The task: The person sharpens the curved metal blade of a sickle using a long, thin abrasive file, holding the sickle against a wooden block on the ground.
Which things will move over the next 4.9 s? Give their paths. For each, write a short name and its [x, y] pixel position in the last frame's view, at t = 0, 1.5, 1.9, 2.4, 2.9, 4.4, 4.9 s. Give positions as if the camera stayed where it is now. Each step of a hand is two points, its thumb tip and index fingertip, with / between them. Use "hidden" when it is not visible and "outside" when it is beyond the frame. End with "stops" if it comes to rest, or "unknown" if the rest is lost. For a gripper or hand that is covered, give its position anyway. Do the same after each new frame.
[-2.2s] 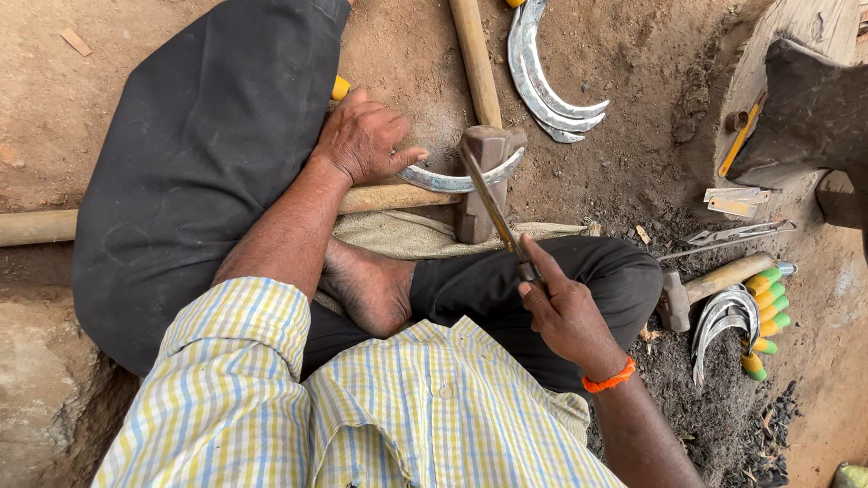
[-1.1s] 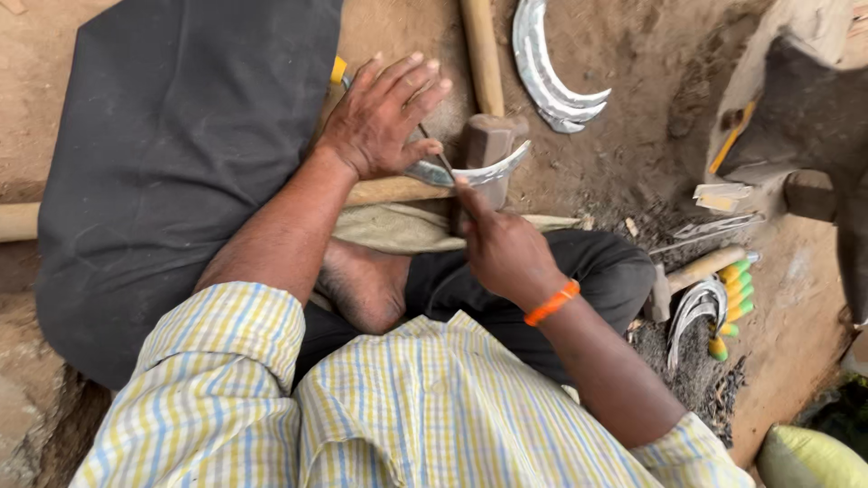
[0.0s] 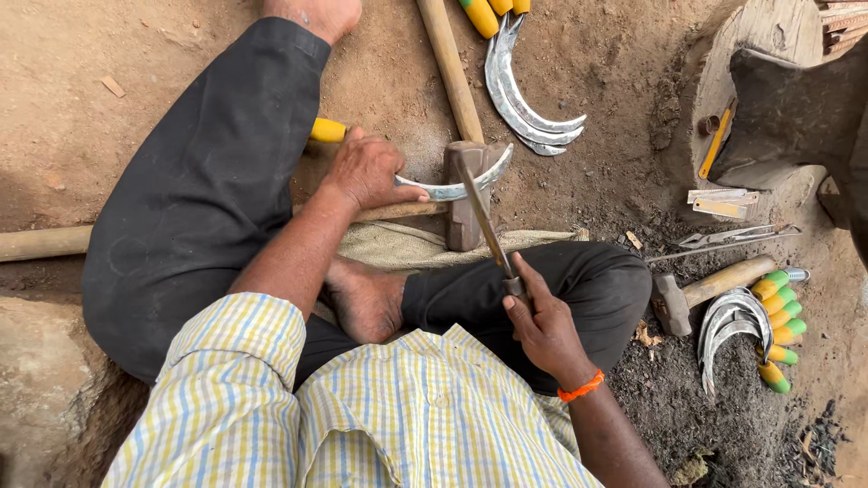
long thin metal file: [484, 221] [402, 172] [438, 214] [435, 215] [427, 200] [403, 170] [438, 223]
left hand: [424, 205]/[392, 182] [409, 184]/[384, 165] [409, 179]/[380, 162] [407, 182]/[376, 166] [404, 184]/[380, 170] [404, 189]/[377, 172] [409, 188]/[377, 177]
right hand: [506, 300]/[518, 255] [450, 241]/[439, 203] [478, 277]/[470, 232] [470, 282]/[464, 233] [464, 268]/[454, 226] [438, 235]/[430, 195] [476, 294]/[472, 248]

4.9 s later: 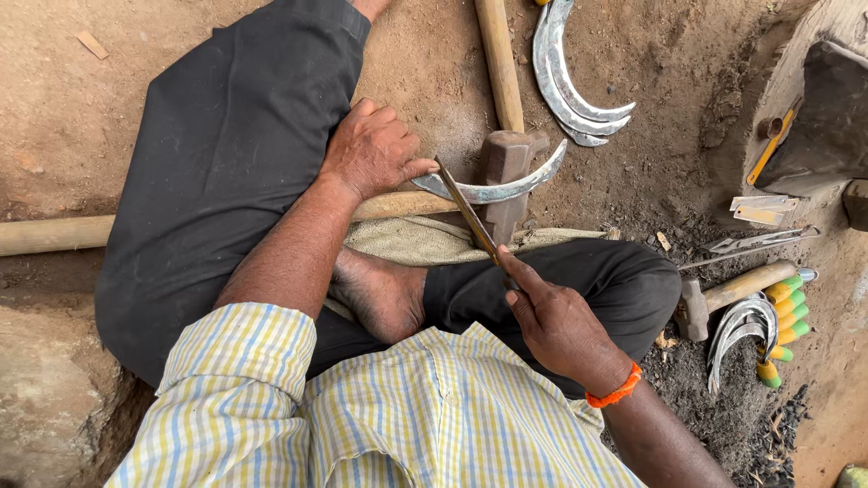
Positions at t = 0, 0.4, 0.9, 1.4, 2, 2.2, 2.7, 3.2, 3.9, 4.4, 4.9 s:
long thin metal file: [472, 217] [430, 148] [443, 140] [473, 215] [425, 148] [452, 143] [477, 221] [455, 182] [483, 218] [477, 219] [482, 204]
right hand: [508, 296]/[506, 246] [463, 226]/[459, 181] [480, 220]/[476, 169] [508, 297]/[504, 244] [467, 231]/[459, 185] [491, 223]/[486, 171] [511, 296]/[504, 244] [486, 263]/[480, 215] [519, 297]/[516, 245] [510, 290]/[503, 240] [518, 272]/[514, 221]

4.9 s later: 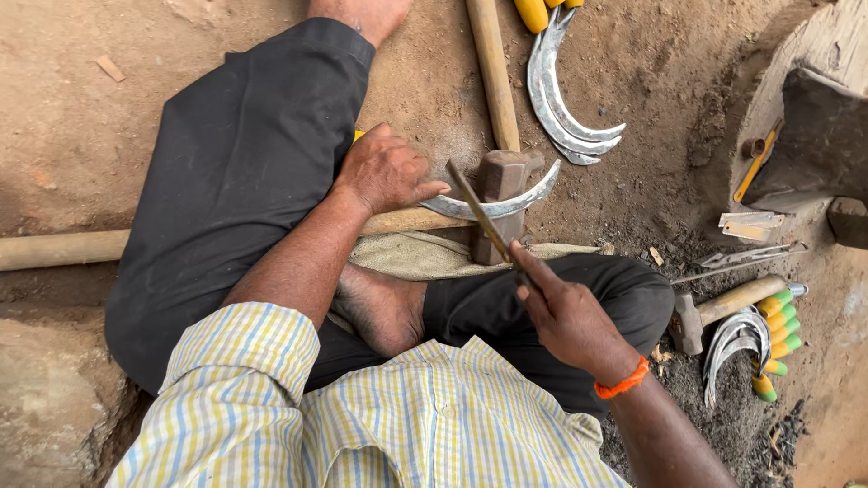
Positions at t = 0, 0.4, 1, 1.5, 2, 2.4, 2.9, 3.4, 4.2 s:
long thin metal file: [486, 221] [480, 233] [445, 182] [485, 239] [479, 230] [484, 237] [491, 241] [482, 235] [495, 217]
right hand: [520, 286]/[516, 237] [515, 305]/[509, 255] [483, 251]/[475, 207] [521, 310]/[515, 261] [511, 297]/[506, 245] [520, 312]/[511, 267] [528, 305]/[523, 254] [516, 305]/[509, 254] [526, 285]/[522, 237]

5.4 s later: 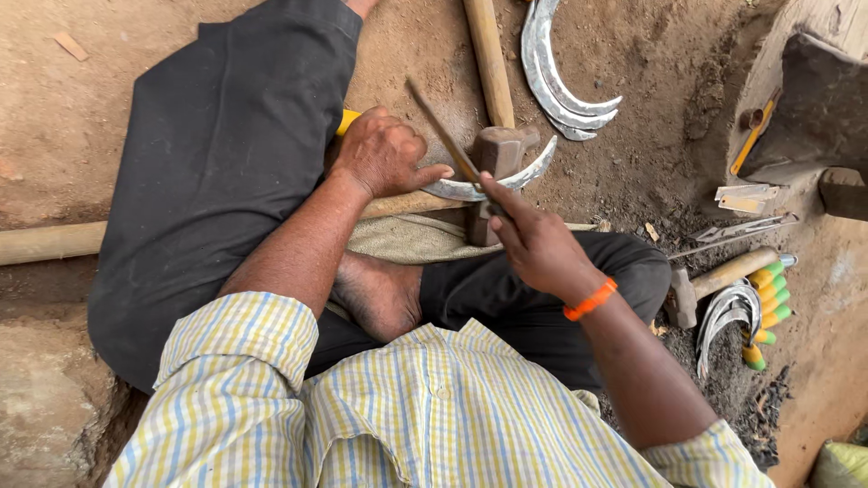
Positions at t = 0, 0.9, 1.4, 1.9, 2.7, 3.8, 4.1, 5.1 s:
long thin metal file: [454, 149] [448, 166] [450, 147] [496, 226] [478, 199] [495, 224] [479, 203] [499, 224]
right hand: [493, 226]/[485, 180] [485, 240]/[477, 194] [490, 227]/[479, 178] [536, 296]/[527, 244] [516, 262]/[504, 215] [536, 295]/[526, 245] [517, 274]/[508, 225] [542, 298]/[532, 246]

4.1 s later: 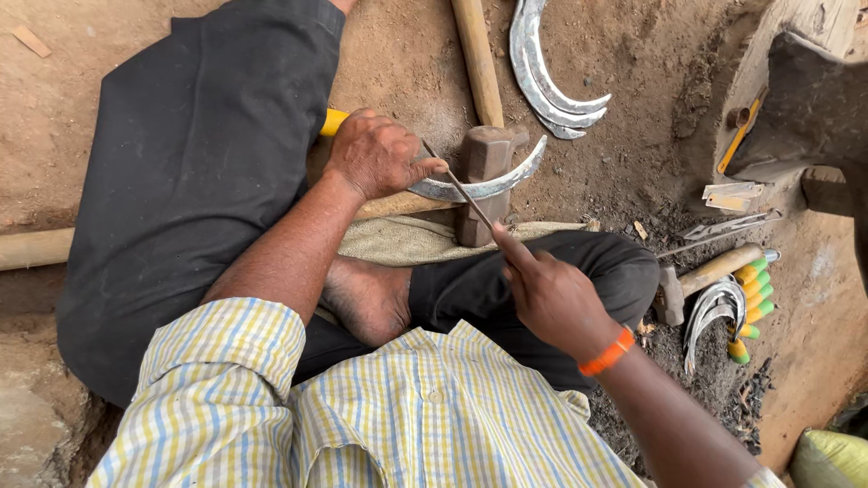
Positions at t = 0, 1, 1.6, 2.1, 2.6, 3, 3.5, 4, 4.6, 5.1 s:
long thin metal file: [468, 198] [488, 219] [467, 205] [476, 189] [490, 219] [438, 167] [584, 132] [590, 180] [610, 219] [547, 179]
sickle with yellow handle: [439, 191] [438, 191] [438, 195] [435, 186] [436, 188] [433, 189] [418, 204] stops
left hand: [444, 167]/[398, 160] [445, 179]/[395, 154] [440, 162]/[396, 156] [444, 168]/[396, 155] [446, 178]/[392, 152] [446, 170]/[397, 160] [417, 223]/[415, 206] [391, 303]/[383, 294] [424, 324]/[413, 312] [408, 266]/[407, 244]
right hand: [507, 269]/[497, 220] [531, 293]/[521, 241] [500, 263]/[493, 215] [516, 267]/[514, 209] [537, 291]/[527, 244] [492, 235]/[473, 199] [550, 230]/[574, 180] [548, 282]/[590, 216] [533, 288]/[619, 273] [541, 274]/[532, 225]

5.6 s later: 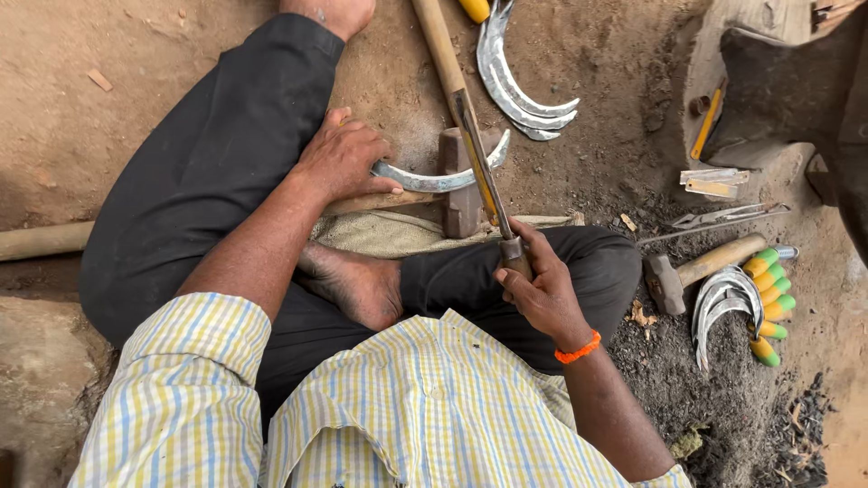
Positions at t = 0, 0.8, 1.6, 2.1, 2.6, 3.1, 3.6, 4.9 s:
long thin metal file: [487, 179] [454, 187] [438, 192] [438, 191] [404, 157] [405, 141] [447, 206] [447, 204]
left hand: [397, 193]/[390, 159] [408, 173]/[382, 151] [411, 166]/[388, 160] [414, 169]/[390, 163] [411, 172]/[392, 163] [411, 172]/[389, 167] [417, 172]/[392, 167] [420, 172]/[390, 167]
right hand: [498, 272]/[509, 218] [490, 261]/[490, 217] [481, 261]/[470, 218] [482, 268]/[473, 221] [440, 221]/[432, 179] [449, 205]/[440, 160] [488, 277]/[482, 230] [488, 272]/[481, 225]

